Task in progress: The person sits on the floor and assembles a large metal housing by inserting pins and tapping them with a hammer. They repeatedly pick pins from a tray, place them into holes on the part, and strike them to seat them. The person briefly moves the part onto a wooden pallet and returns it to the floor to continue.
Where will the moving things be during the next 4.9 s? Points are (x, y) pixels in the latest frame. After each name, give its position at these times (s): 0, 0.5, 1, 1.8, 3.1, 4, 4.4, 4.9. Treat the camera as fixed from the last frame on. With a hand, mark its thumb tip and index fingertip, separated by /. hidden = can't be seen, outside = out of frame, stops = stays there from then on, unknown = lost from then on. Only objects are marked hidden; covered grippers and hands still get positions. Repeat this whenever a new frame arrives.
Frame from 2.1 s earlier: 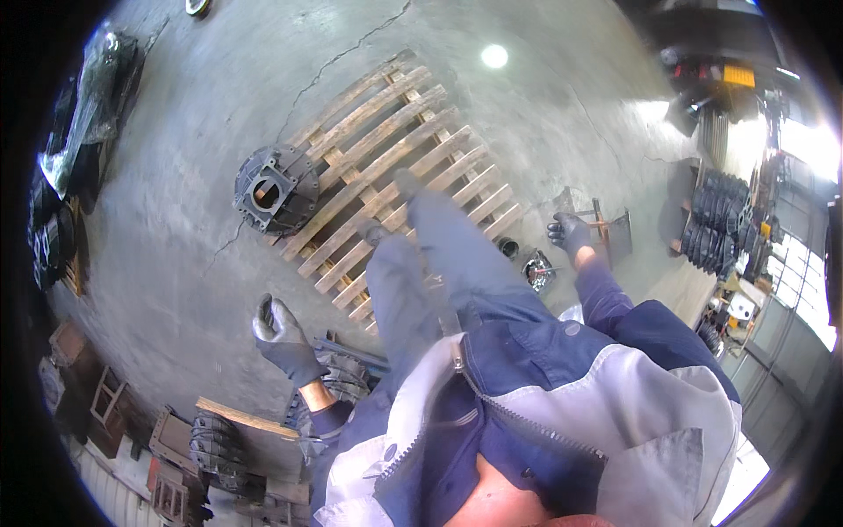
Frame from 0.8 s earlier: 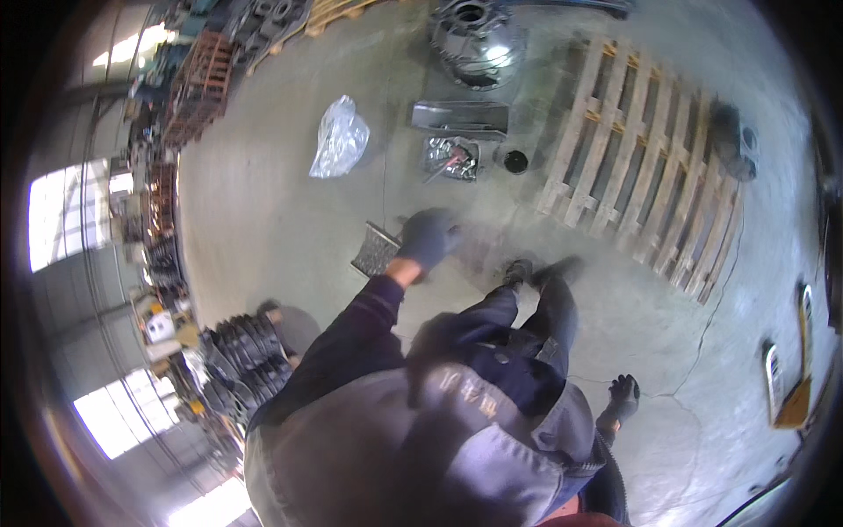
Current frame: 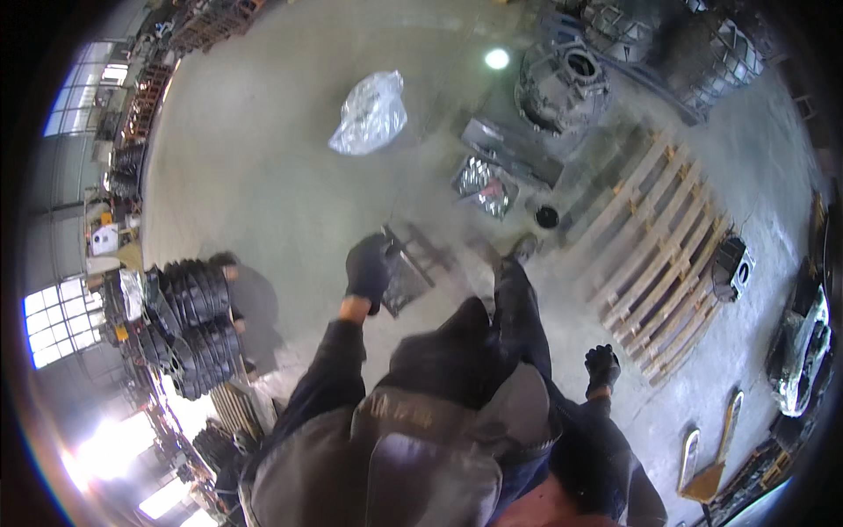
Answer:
gray cast metal bell housing: (566, 79) (566, 79) (570, 75) (551, 129) (527, 137) (528, 134) (522, 135) (507, 141)
left hand: (394, 247)/(390, 242) (354, 194)/(346, 198) (332, 93)/(332, 96) (499, 74)/(504, 77) (535, 120)/(527, 120) (518, 94)/(511, 95) (518, 90)/(511, 93) (514, 87)/(506, 89)
right hand: (608, 342)/(596, 345) (606, 157)/(600, 156) (581, 59)/(585, 70) (581, 129)/(575, 125) (503, 143)/(516, 141) (533, 155)/(526, 142) (533, 164)/(520, 147) (508, 210)/(512, 214)

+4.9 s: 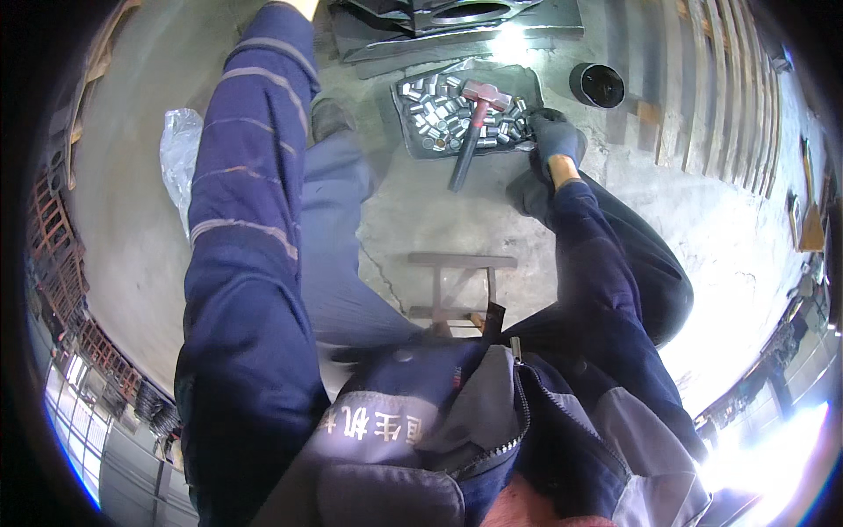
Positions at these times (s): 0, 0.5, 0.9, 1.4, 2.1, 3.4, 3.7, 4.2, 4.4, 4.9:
gray cast metal bell housing: (441, 8) outside outside outside outside outside stops
short metal bushing with brass lining: hidden hidden hidden hidden hidden (611, 24) (629, 33) (619, 35) (601, 28) (568, 19)
left hand: outside outside outside outside outside (576, 0)/(581, 3) (589, 9)/(590, 5) (600, 25)/outside (576, 28)/outside (528, 23)/outside
right hand: (534, 117)/(539, 115) (511, 103)/(523, 102) (519, 105)/(527, 104) outside outside (608, 50)/(617, 10) (618, 51)/(625, 13) (621, 69)/(622, 22) (602, 62)/(607, 10) (579, 59)/outside

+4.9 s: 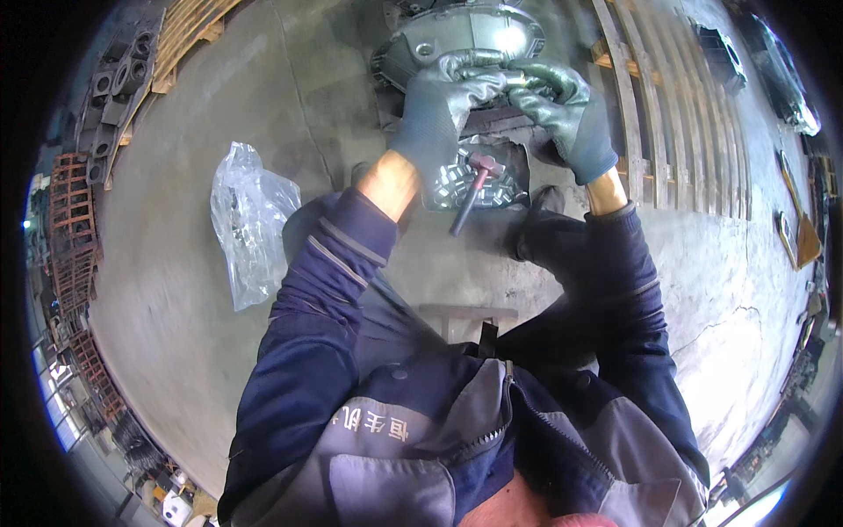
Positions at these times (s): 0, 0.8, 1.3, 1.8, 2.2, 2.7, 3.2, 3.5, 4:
gray cast metal bell housing: (458, 46) (430, 83) (409, 85) (411, 84) (470, 64) (466, 54) (466, 63) stops
short metal bushing with brass lining: (512, 79) (576, 150) (570, 152) (571, 150) (540, 114) (447, 34) (433, 42) stops
left hand: (491, 84)/(492, 62) (358, 20)/(359, 16) (343, 23)/(343, 18) (342, 22)/(342, 20) (390, 20)/(385, 33) (415, 16)/(408, 27) stops
right hand: (520, 99)/(520, 66) (573, 151)/(581, 149) (568, 152)/(577, 153) (570, 150)/(577, 153) (583, 114)/(589, 109) (450, 41)/(452, 23) (431, 49)/(446, 35) (436, 51)/(452, 39) (435, 51)/(445, 37)

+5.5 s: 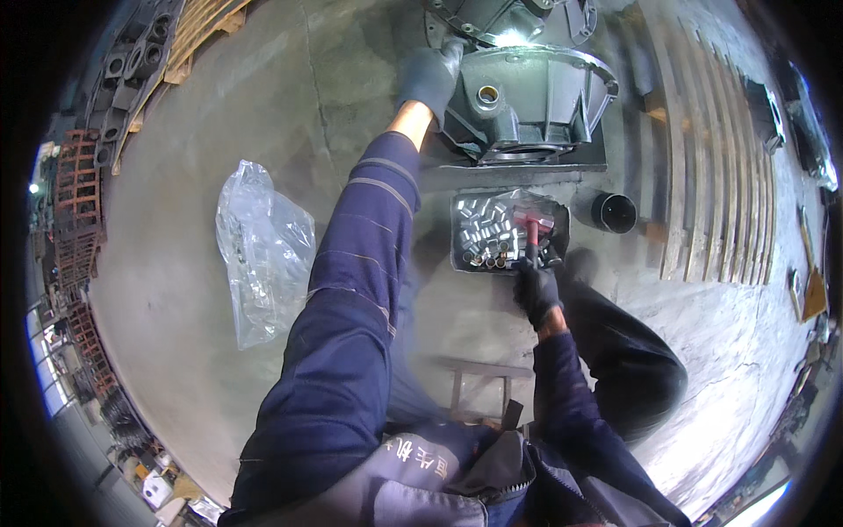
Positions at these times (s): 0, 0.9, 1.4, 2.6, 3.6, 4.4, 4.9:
gray cast metal bell housing: (527, 103) (526, 96) (522, 97) (490, 144) (527, 99) (520, 117) (527, 101)
hammer with red and black handle: (532, 242) (561, 90) (575, 90) (488, 267) (488, 267) (488, 267) (493, 262)
steel driver pin with flat head: hidden hidden hidden (545, 257) (579, 167) (531, 122) (493, 92)
left hand: (459, 40)/(443, 61) (464, 43)/(458, 55) (464, 46)/(454, 57) (435, 32)/(447, 42) (460, 43)/(456, 56) (465, 42)/(453, 48) (452, 44)/(444, 54)
right hand: (521, 259)/(518, 270) (576, 175)/(594, 159) (579, 174)/(594, 165) (542, 259)/(554, 253) (585, 182)/(575, 173) (496, 116)/(500, 88) (477, 280)/(476, 288)

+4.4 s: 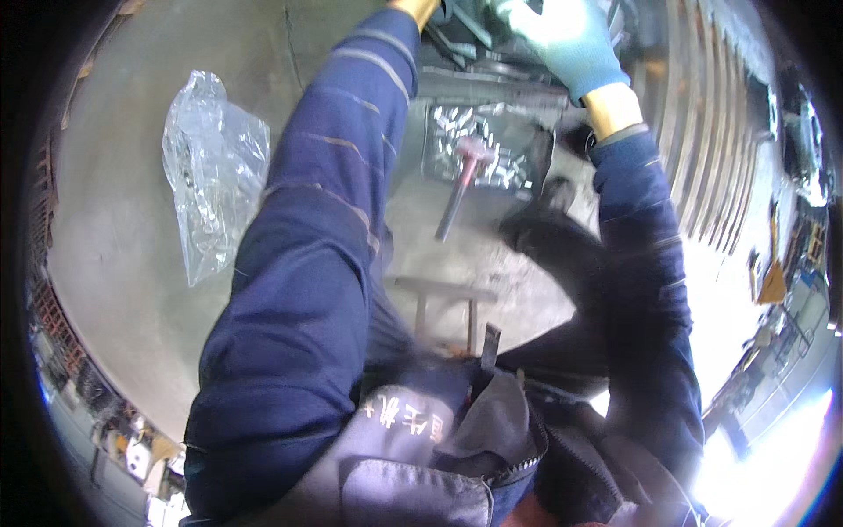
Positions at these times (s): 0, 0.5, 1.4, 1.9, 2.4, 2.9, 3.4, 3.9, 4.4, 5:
gray cast metal bell housing: (520, 33) (533, 18) (534, 13) (535, 10) (534, 12) (532, 10) (533, 16) stops
hammer with red and black handle: (462, 183) (468, 178) (574, 29) (580, 18) (572, 23) (569, 36) (564, 31) (564, 33) (583, 12) (556, 26)
steel driver pin with flat head: (546, 36) outside stops
right hand: (509, 20)/outside (448, 196)/(446, 204) (597, 102)/(606, 81) (605, 87)/(609, 69) (600, 93)/(607, 78) (594, 93)/(605, 84) (583, 92)/(591, 71) (700, 81)/(707, 53) (596, 65)/(603, 51) (598, 81)/(614, 66)

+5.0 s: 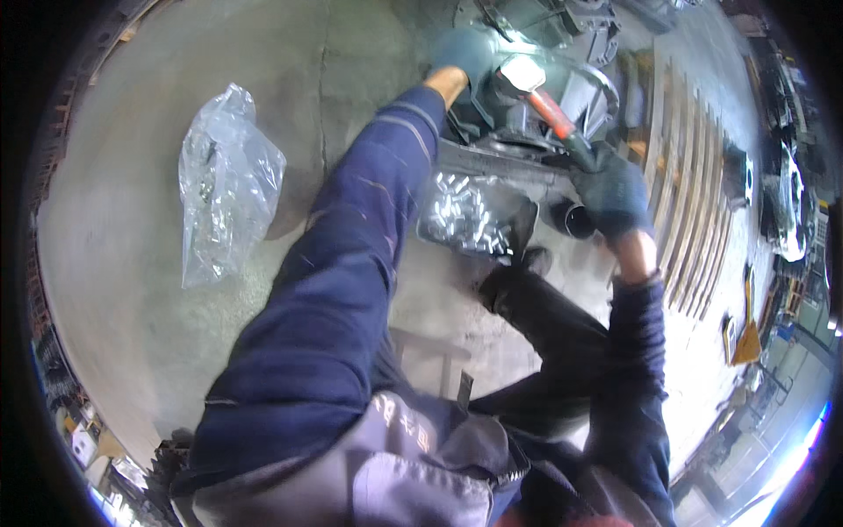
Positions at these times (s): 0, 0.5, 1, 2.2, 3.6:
hammer with red and black handle: (551, 113) (560, 116) (562, 124) (486, 235) (480, 259)
left hand: (502, 39)/(485, 43) (502, 30)/(481, 37) (501, 33)/(483, 41) (489, 21)/(471, 25) (468, 58)/(464, 50)
right hand: (580, 160)/(595, 147) (575, 166)/(587, 156) (581, 154)/(592, 147) (461, 252)/(456, 258) (506, 93)/(516, 77)

